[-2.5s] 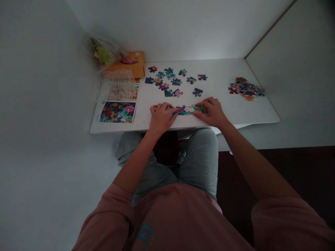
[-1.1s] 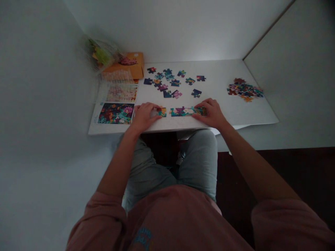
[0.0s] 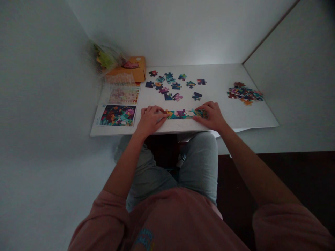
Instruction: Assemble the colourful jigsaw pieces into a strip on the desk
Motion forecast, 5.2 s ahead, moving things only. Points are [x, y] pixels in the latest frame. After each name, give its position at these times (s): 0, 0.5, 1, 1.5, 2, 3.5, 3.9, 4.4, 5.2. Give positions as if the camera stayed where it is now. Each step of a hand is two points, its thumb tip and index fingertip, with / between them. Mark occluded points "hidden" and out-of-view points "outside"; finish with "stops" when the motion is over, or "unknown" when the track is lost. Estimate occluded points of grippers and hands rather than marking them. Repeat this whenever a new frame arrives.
maroon and blue jigsaw piece: [161, 79] [161, 79] [161, 79] [161, 79] [160, 77] [156, 116] [159, 116] stops
left hand: [167, 119]/[172, 116] [165, 119]/[171, 116] [164, 121]/[172, 117] [165, 121]/[171, 113] [162, 82]/[155, 77] [153, 115]/[155, 112] [155, 114]/[158, 112] [163, 125]/[167, 119] [168, 86]/[164, 83]
right hand: [196, 117]/[196, 111] [200, 117]/[195, 110] [200, 118]/[195, 111] [203, 112]/[198, 108] [202, 110]/[200, 107] [200, 113]/[200, 108] [199, 113]/[200, 108] stops

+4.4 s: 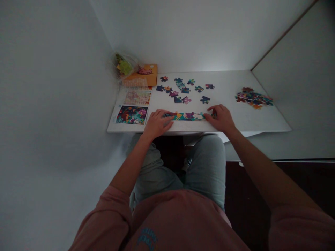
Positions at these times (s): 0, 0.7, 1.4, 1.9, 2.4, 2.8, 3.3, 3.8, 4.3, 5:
teal leaf-patterned jigsaw piece: [181, 85] [181, 85] [175, 80] [157, 111] [161, 116] stops
left hand: [173, 123]/[177, 119] [178, 90]/[175, 86] [177, 81]/[177, 76] [155, 113]/[155, 104] [161, 117]/[160, 110] [163, 119]/[162, 113] [164, 119]/[165, 114] stops

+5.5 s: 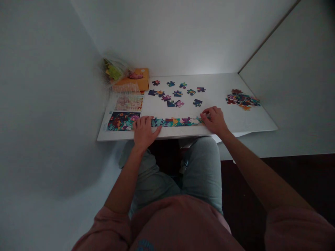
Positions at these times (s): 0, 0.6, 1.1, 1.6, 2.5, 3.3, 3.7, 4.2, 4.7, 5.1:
right hand: [203, 115]/[203, 114] [203, 116]/[202, 114] [203, 115]/[202, 114] [203, 115]/[201, 112] [201, 117]/[202, 112] [202, 116]/[201, 112] [202, 115]/[201, 111] [202, 115]/[201, 111] [206, 109]/[206, 104] [196, 109]/[202, 101]

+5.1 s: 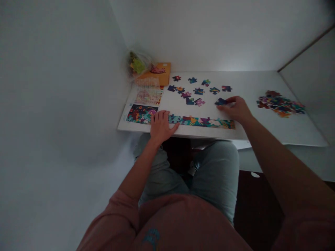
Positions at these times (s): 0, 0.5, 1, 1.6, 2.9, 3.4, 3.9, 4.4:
dark blue edge jigsaw piece: [221, 102] [228, 105] [226, 106] stops
dark blue corner jigsaw piece: [190, 101] [190, 101] [190, 101] [190, 101] [168, 102] [167, 102] [167, 100] [165, 99]
left hand: [178, 123]/[172, 113] [178, 123]/[172, 113] [178, 123]/[173, 112] [175, 111]/[172, 104] [166, 102]/[165, 98] [167, 108]/[166, 99] [168, 106]/[169, 101] [168, 107]/[170, 102]
right hand: [218, 108]/[227, 101] [234, 107]/[236, 101] [237, 106]/[239, 99] [232, 107]/[232, 104] [230, 108]/[231, 105] stops

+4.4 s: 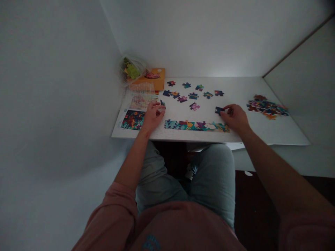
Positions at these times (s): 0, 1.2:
dark blue edge jigsaw piece: [219, 111] [222, 102]

